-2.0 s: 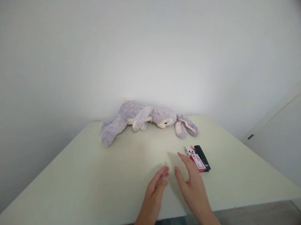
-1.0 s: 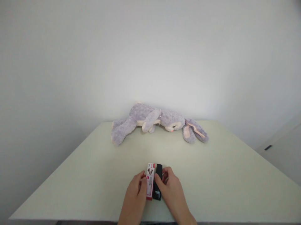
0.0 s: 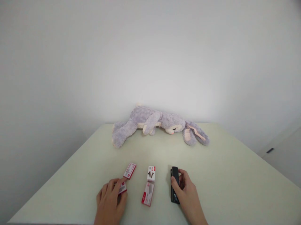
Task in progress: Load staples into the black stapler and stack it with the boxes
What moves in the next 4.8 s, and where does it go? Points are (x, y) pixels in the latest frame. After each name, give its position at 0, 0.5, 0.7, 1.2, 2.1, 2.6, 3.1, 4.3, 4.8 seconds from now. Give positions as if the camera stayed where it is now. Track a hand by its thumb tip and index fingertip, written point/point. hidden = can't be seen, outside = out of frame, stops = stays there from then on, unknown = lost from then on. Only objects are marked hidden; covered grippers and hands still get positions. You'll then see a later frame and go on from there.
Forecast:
black stapler: (175, 184) (175, 184) (174, 182) (157, 181) (169, 182) (169, 182) (169, 182) (168, 181) (154, 179)
red and grey staple box: (148, 194) (149, 186) (150, 191) (155, 201) (162, 198) (153, 199) (152, 199) (160, 197) (160, 197)
left hand: (122, 190)/(126, 179) (150, 190)/(152, 175) (151, 195)/(150, 185) (153, 211)/(155, 188) (151, 208)/(153, 196) (149, 208)/(154, 193) (149, 206)/(152, 192) (158, 205)/(154, 186) (158, 207)/(154, 187)
right hand: (174, 177)/(175, 172) (172, 178)/(176, 172) (174, 182)/(173, 176) (152, 177)/(155, 176) (166, 193)/(168, 202) (153, 186)/(152, 185) (154, 193)/(151, 193) (180, 181)/(179, 176) (155, 186)/(155, 182)

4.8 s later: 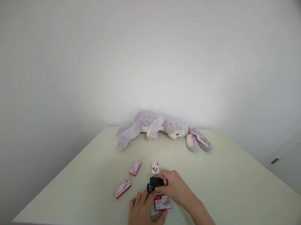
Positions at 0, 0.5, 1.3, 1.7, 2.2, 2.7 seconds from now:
black stapler: (158, 184) (164, 182) (170, 183) (174, 188) (161, 184) (128, 173)
small white box with black picture: (156, 168) (156, 168) (156, 168) (154, 167) (128, 167) (123, 164)
red and grey staple box: (163, 202) (136, 204) (147, 187) (155, 181) (126, 179) hidden
red staple box with white label: (122, 188) (122, 187) (143, 184) hidden hidden hidden
red staple box with white label: (135, 167) (135, 167) (142, 170) (148, 166) (122, 166) (118, 164)
left hand: (161, 212)/(157, 192) (133, 206)/(129, 199) (149, 185)/(144, 174) (155, 179)/(156, 165) (127, 178)/(128, 165) (121, 175)/(124, 163)
right hand: (159, 190)/(159, 187) (167, 187)/(166, 185) (172, 187)/(174, 187) (175, 186)/(174, 186) (160, 182)/(160, 187) (128, 172)/(129, 173)

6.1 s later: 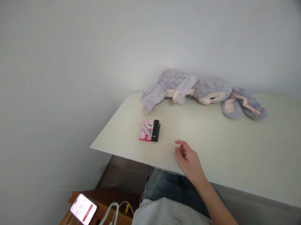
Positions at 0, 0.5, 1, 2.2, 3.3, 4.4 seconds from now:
black stapler: (156, 131) (156, 131) (156, 131) (181, 131) (192, 127) (192, 127)
red and grey staple box: (149, 134) (149, 134) (149, 134) (149, 134) (151, 133) (186, 147)
right hand: (176, 148)/(175, 144) (177, 149)/(176, 150) (177, 150)/(176, 151) (185, 127)/(180, 126) (232, 139)/(225, 136) (192, 146)/(190, 147)

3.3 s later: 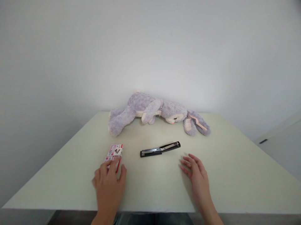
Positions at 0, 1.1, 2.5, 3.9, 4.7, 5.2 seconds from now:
black stapler: (160, 149) (160, 149) (165, 160) (158, 161) (167, 161) (159, 161)
red and grey staple box: (116, 164) (155, 174) (162, 176) (162, 176) (146, 169) (153, 176)
strip of silver staples: hidden (156, 173) (155, 162) hidden hidden hidden
left hand: (124, 166)/(122, 159) (151, 180)/(152, 166) (154, 168)/(154, 162) (154, 169)/(154, 161) (144, 177)/(149, 158) (133, 164)/(130, 152)
right hand: (192, 158)/(187, 155) (161, 171)/(159, 173) (158, 163)/(156, 163) (161, 167)/(161, 164) (165, 161)/(168, 164) (158, 162)/(160, 160)

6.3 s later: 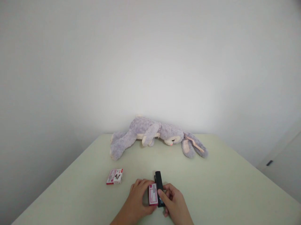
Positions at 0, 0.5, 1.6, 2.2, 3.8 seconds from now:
black stapler: (159, 188) (160, 189) (160, 189) (160, 189) (212, 182)
small white box with black picture: (118, 176) (118, 176) (120, 176) (152, 177) (198, 172)
red staple box with white label: (153, 194) (205, 189) stops
red staple box with white label: (111, 177) (111, 180) (207, 186) stops
left hand: (155, 212)/(157, 185) (110, 185)/(113, 171) (120, 170)/(119, 172) (151, 174)/(152, 178) (132, 200)/(132, 185)
right hand: (160, 190)/(159, 192) (160, 190)/(161, 188) (159, 206)/(167, 180) (158, 207)/(164, 182) (184, 213)/(179, 204)

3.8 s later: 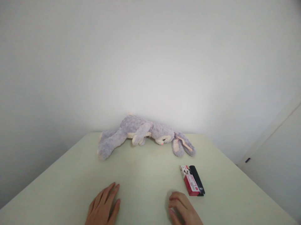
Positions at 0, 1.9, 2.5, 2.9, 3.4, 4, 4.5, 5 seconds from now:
black stapler: (198, 180) (198, 180) (198, 180) (198, 180) (198, 180) (196, 179) (175, 184) (157, 186)
small white box with black picture: (185, 171) (185, 171) (185, 171) (185, 171) (185, 171) (185, 171) (165, 174) (140, 178)
red staple box with white label: (192, 183) (192, 183) (192, 183) (192, 183) (192, 183) (192, 183) (169, 189) (139, 192)
left hand: (118, 201)/(119, 186) (110, 215)/(118, 190) (113, 208)/(118, 186) (113, 207)/(118, 187) (114, 206)/(118, 188) (152, 197)/(153, 188) (165, 175)/(166, 174) (141, 191)/(138, 179)
right hand: (169, 211)/(165, 202) (168, 208)/(159, 191) (166, 207)/(159, 188) (167, 208)/(159, 189) (166, 207)/(159, 189) (198, 182)/(198, 176) (175, 176)/(171, 180) (154, 184)/(156, 180)

